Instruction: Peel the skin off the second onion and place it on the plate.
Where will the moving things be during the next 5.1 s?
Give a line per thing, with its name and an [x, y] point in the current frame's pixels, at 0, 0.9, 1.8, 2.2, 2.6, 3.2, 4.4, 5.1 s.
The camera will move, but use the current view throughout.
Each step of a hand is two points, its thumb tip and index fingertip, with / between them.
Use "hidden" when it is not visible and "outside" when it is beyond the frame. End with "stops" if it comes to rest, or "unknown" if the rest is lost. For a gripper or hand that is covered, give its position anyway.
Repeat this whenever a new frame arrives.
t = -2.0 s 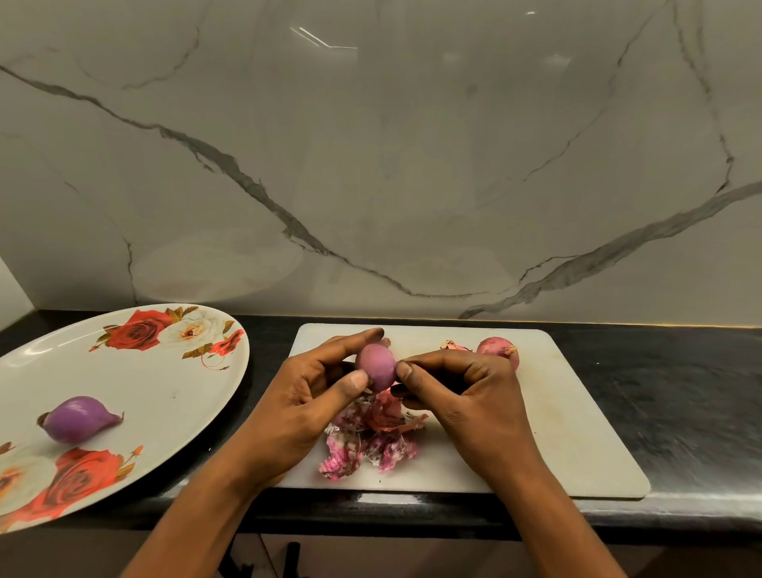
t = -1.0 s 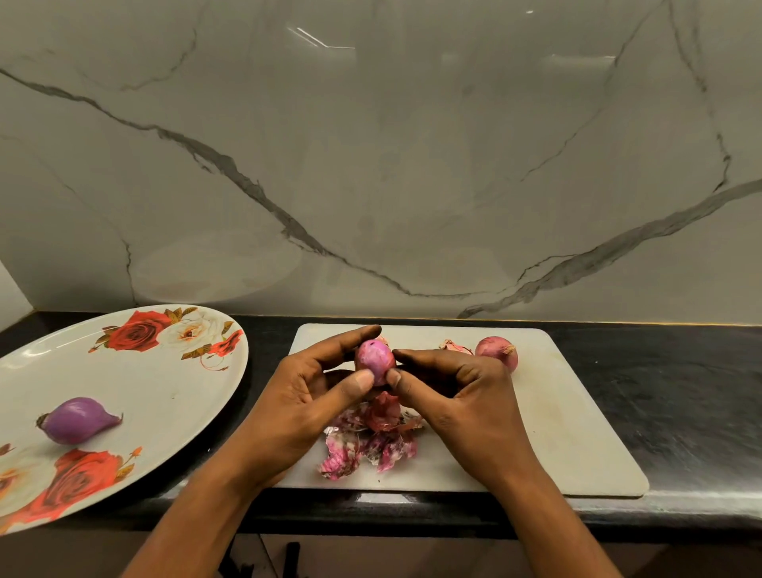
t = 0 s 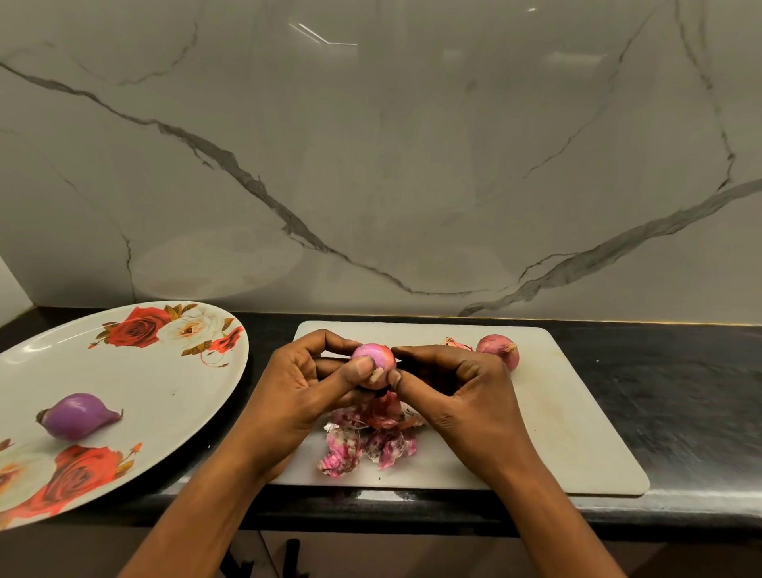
small partly peeled red onion: [373, 365] [370, 364] [365, 359] [370, 362] [372, 367] [368, 357] [366, 357] [357, 354]
left hand: [365, 369]/[364, 351] [366, 369]/[357, 354] [367, 380]/[369, 335] [364, 382]/[367, 343] [364, 377]/[373, 346] [364, 374]/[367, 336] [355, 359]/[372, 338] [343, 356]/[362, 336]
right hand: [394, 378]/[392, 348] [392, 378]/[391, 349] [383, 382]/[385, 377] [391, 377]/[389, 384] [398, 377]/[390, 383] [391, 378]/[390, 364] [393, 367]/[382, 371] [398, 374]/[393, 362]

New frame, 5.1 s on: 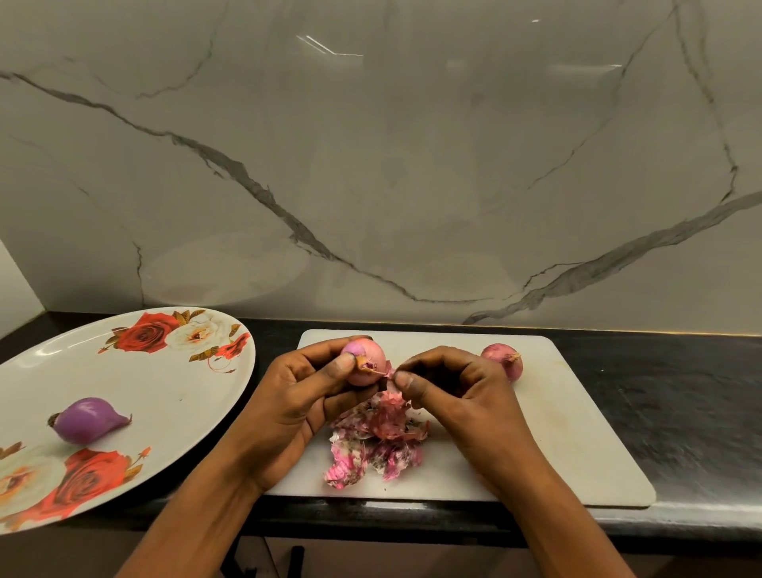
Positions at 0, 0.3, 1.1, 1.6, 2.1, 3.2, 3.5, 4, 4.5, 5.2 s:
left hand: [349, 363]/[368, 344] [355, 373]/[363, 339] [359, 371]/[377, 348] [341, 360]/[364, 343] [365, 381]/[373, 348] [353, 359]/[371, 347] [348, 362]/[369, 342] [350, 363]/[371, 342] [359, 374]/[372, 347] [365, 383]/[369, 349]
right hand: [403, 382]/[398, 370] [401, 386]/[394, 367] [400, 378]/[391, 388] [426, 377]/[419, 388] [393, 386]/[394, 353] [410, 377]/[406, 366] [404, 382]/[405, 362] [398, 386]/[393, 383] [410, 376]/[414, 373] [402, 379]/[401, 378]

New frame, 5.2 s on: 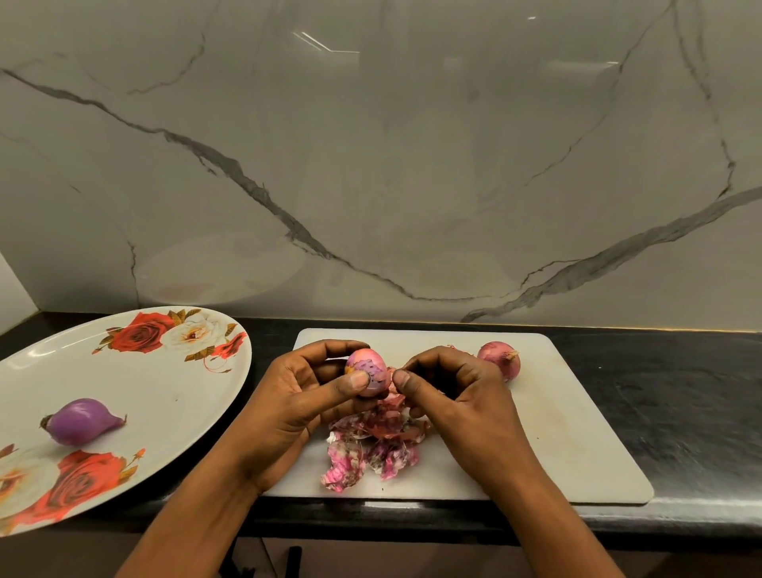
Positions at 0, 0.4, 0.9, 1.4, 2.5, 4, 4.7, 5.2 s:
small partly peeled red onion: [367, 372] [370, 375] [369, 373] [368, 371] [372, 382] stops
left hand: [361, 382]/[366, 348] [367, 398]/[370, 353] [365, 393]/[369, 350] [357, 385]/[368, 345] [372, 411]/[374, 359] stops
right hand: [400, 377]/[398, 377] [390, 388]/[389, 361] [391, 389]/[390, 366] [406, 376]/[403, 367] [402, 375]/[387, 364] stops

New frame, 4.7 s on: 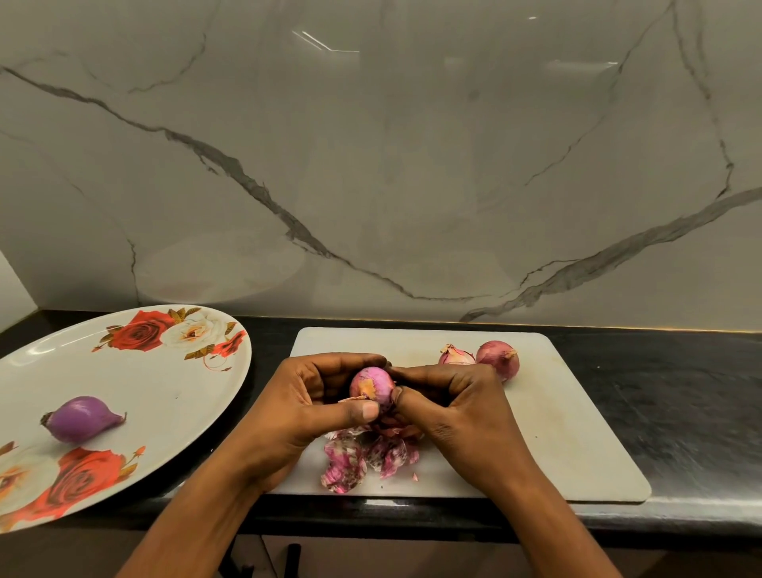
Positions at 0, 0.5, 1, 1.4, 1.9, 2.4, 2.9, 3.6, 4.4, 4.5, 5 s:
small partly peeled red onion: [371, 387] [372, 383] [366, 379] [367, 380] [364, 375] [373, 382] [371, 381] [375, 383] [365, 375] [365, 373] [372, 381]
left hand: [370, 413]/[377, 363] [371, 409]/[377, 360] [365, 405]/[370, 356] [366, 407]/[370, 355] [363, 398]/[373, 349] [371, 412]/[381, 354] [372, 407]/[375, 351] [367, 407]/[375, 354] [357, 400]/[370, 349] [359, 401]/[370, 346] [368, 412]/[378, 352]
right hand: [391, 387]/[385, 361] [395, 381]/[389, 361] [395, 387]/[389, 368] [396, 387]/[391, 375] [405, 385]/[404, 375] [397, 385]/[389, 364] [397, 379]/[391, 363] [392, 386]/[389, 363] [413, 378]/[403, 362] [413, 375]/[404, 356] [399, 382]/[393, 368]

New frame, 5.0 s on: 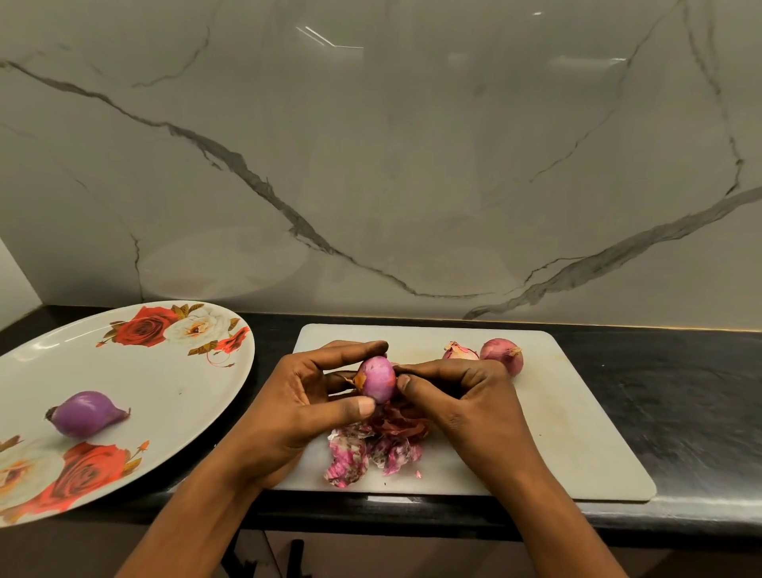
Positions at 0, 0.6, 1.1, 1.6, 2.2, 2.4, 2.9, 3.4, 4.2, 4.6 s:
left hand: [371, 409]/[381, 349] [371, 411]/[383, 351] [372, 409]/[385, 351] [370, 404]/[379, 346] [373, 401]/[377, 343] [368, 389]/[374, 338] [361, 377]/[368, 341] [366, 379]/[375, 346] [364, 375]/[369, 349] [351, 355]/[369, 338]

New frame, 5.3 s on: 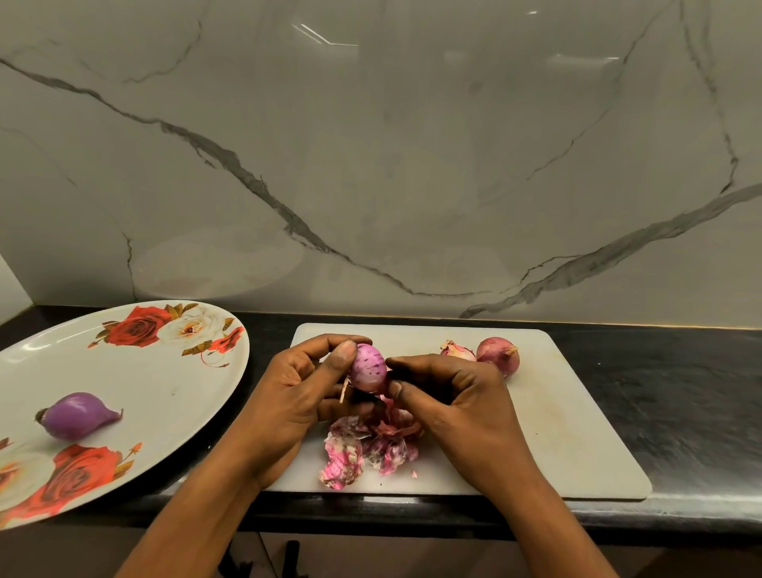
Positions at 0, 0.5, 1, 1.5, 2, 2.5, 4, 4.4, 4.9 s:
left hand: [348, 350]/[371, 345] [341, 338]/[366, 352] [360, 355]/[359, 375] [356, 353]/[367, 361] [354, 354]/[381, 354] [351, 355]/[372, 348] [347, 344]/[378, 349] stops
right hand: [396, 387]/[391, 356] [388, 389]/[387, 355] [388, 390]/[385, 351] [393, 382]/[392, 345] [385, 388]/[398, 347] [396, 383]/[394, 371] [402, 372]/[399, 357] [399, 377]/[396, 358] [397, 380]/[394, 357]

